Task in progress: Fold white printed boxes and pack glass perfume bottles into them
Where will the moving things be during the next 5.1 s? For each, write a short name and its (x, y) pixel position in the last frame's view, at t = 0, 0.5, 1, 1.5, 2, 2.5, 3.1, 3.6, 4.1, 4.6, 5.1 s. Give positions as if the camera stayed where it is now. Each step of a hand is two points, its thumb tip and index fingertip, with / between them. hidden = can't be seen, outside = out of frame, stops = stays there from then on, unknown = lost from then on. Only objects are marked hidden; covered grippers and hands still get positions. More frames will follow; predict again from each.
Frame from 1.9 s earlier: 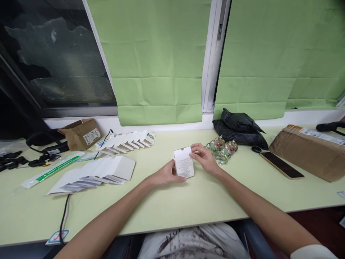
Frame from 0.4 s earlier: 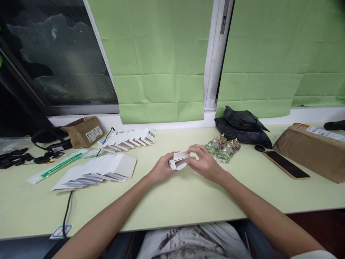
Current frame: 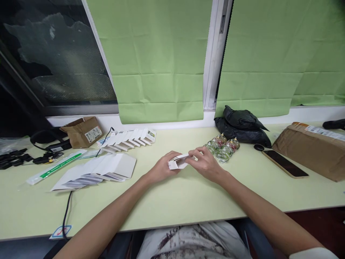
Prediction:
white printed box: (179, 161) (178, 161) (180, 158) (184, 156) (181, 151) (181, 152) (183, 151) (181, 150) (182, 150) stops
left hand: (180, 170)/(184, 158) (182, 174)/(184, 158) (184, 168)/(183, 156) (180, 160)/(179, 151) (176, 155)/(171, 145) (175, 156)/(173, 147) (171, 157)/(178, 156) (169, 158)/(177, 157) (174, 157)/(177, 152) (173, 157)/(177, 154) (177, 157)/(172, 146)
right hand: (193, 159)/(186, 162) (192, 160)/(183, 164) (190, 160)/(182, 157) (191, 157)/(184, 150) (191, 153)/(191, 144) (191, 153)/(189, 148) (194, 155)/(191, 153) (193, 158)/(189, 158) (192, 154)/(188, 154) (193, 154)/(189, 154) (191, 154)/(192, 143)

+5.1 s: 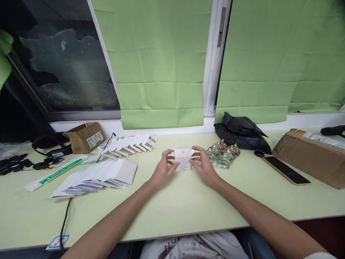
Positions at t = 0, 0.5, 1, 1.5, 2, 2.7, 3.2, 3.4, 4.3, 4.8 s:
left hand: (178, 163)/(174, 152) (180, 166)/(175, 160) (177, 165)/(175, 158) (175, 164)/(176, 157) (176, 162)/(176, 155) (178, 166)/(175, 162) (182, 170)/(182, 163) (181, 168)/(181, 159) (179, 165)/(177, 157) (175, 157)/(173, 153)
right hand: (192, 160)/(193, 148) (189, 164)/(193, 151) (190, 163)/(190, 155) (190, 163)/(189, 155) (191, 160)/(195, 153) (190, 162)/(192, 151) (187, 164)/(184, 157) (186, 165)/(185, 158) (187, 164)/(186, 163) (186, 169)/(185, 171)

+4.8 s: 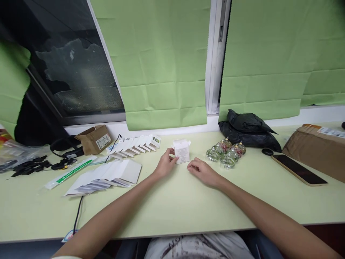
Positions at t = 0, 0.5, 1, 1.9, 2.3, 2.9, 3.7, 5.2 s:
white printed box: (182, 152) (197, 138) stops
white printed box: (155, 142) (155, 142) (155, 142) (158, 142) (177, 155) (181, 163) stops
left hand: (178, 156)/(176, 153) (192, 142)/(191, 136) (184, 144)/(183, 134) (164, 147)/(158, 142) (177, 162)/(177, 159) (177, 166)/(181, 163) (176, 165)/(180, 159) (178, 174)/(183, 162)
right hand: (189, 168)/(188, 171) (195, 166)/(194, 168) (197, 167)/(196, 170) (197, 168)/(195, 169) (197, 166)/(195, 167) (194, 163)/(193, 163) (193, 163)/(193, 164) (192, 169)/(191, 164)

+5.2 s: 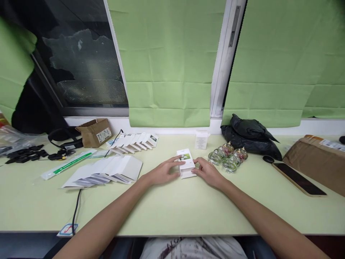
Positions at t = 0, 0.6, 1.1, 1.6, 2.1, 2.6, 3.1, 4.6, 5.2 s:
left hand: (180, 175)/(185, 162) (181, 172)/(185, 163) (181, 170)/(185, 163) (182, 170)/(184, 162) (182, 169)/(184, 163) (182, 168)/(184, 162) (183, 171)/(185, 158) (182, 166)/(182, 161) (186, 175)/(178, 151)
right hand: (193, 170)/(193, 165) (195, 169)/(193, 163) (193, 170)/(190, 172) (195, 169)/(187, 169) (192, 167)/(188, 165) (192, 168)/(187, 167) (192, 169)/(188, 171) (190, 167)/(188, 162) (192, 163)/(193, 156)

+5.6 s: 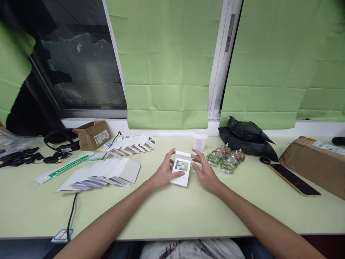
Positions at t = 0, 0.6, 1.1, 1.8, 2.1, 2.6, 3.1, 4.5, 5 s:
white printed box: (181, 170) (183, 167) (182, 167) (187, 166) (185, 167) (184, 165) (185, 165) (178, 151) (178, 151)
plain white folded cardboard insert: (130, 171) (130, 171) (130, 171) (130, 171) (130, 171) (130, 171) (130, 171) (129, 170) (157, 180)
left hand: (184, 172)/(175, 149) (182, 170)/(180, 154) (184, 174)/(179, 156) (178, 163)/(177, 152) (180, 166)/(180, 157) (181, 166)/(174, 162) (181, 167)/(176, 163) (148, 161)/(145, 159) (168, 169)/(166, 168)
right hand: (194, 164)/(193, 151) (195, 163)/(190, 154) (189, 171)/(185, 160) (191, 165)/(190, 159) (192, 164)/(190, 159) (195, 161)/(193, 159) (196, 160)/(195, 160) (193, 169)/(191, 171) (191, 171)/(190, 174)

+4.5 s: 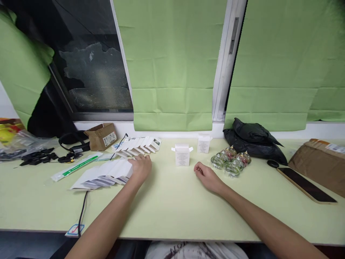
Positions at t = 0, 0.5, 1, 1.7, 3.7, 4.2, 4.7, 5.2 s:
plain white folded cardboard insert: (136, 170) (163, 180) (174, 187) (189, 179) (189, 168) (189, 164) (192, 170) (192, 171)
left hand: (153, 162)/(151, 160) (173, 170)/(171, 169) (180, 169)/(178, 167) (189, 172)/(186, 163) unknown
right hand: (197, 171)/(196, 173) (195, 173)/(195, 176) (193, 176)/(194, 178) (196, 167)/(195, 167) (195, 180)/(189, 168) (199, 165)/(200, 152) (195, 170)/(193, 170) (197, 166)/(197, 176)

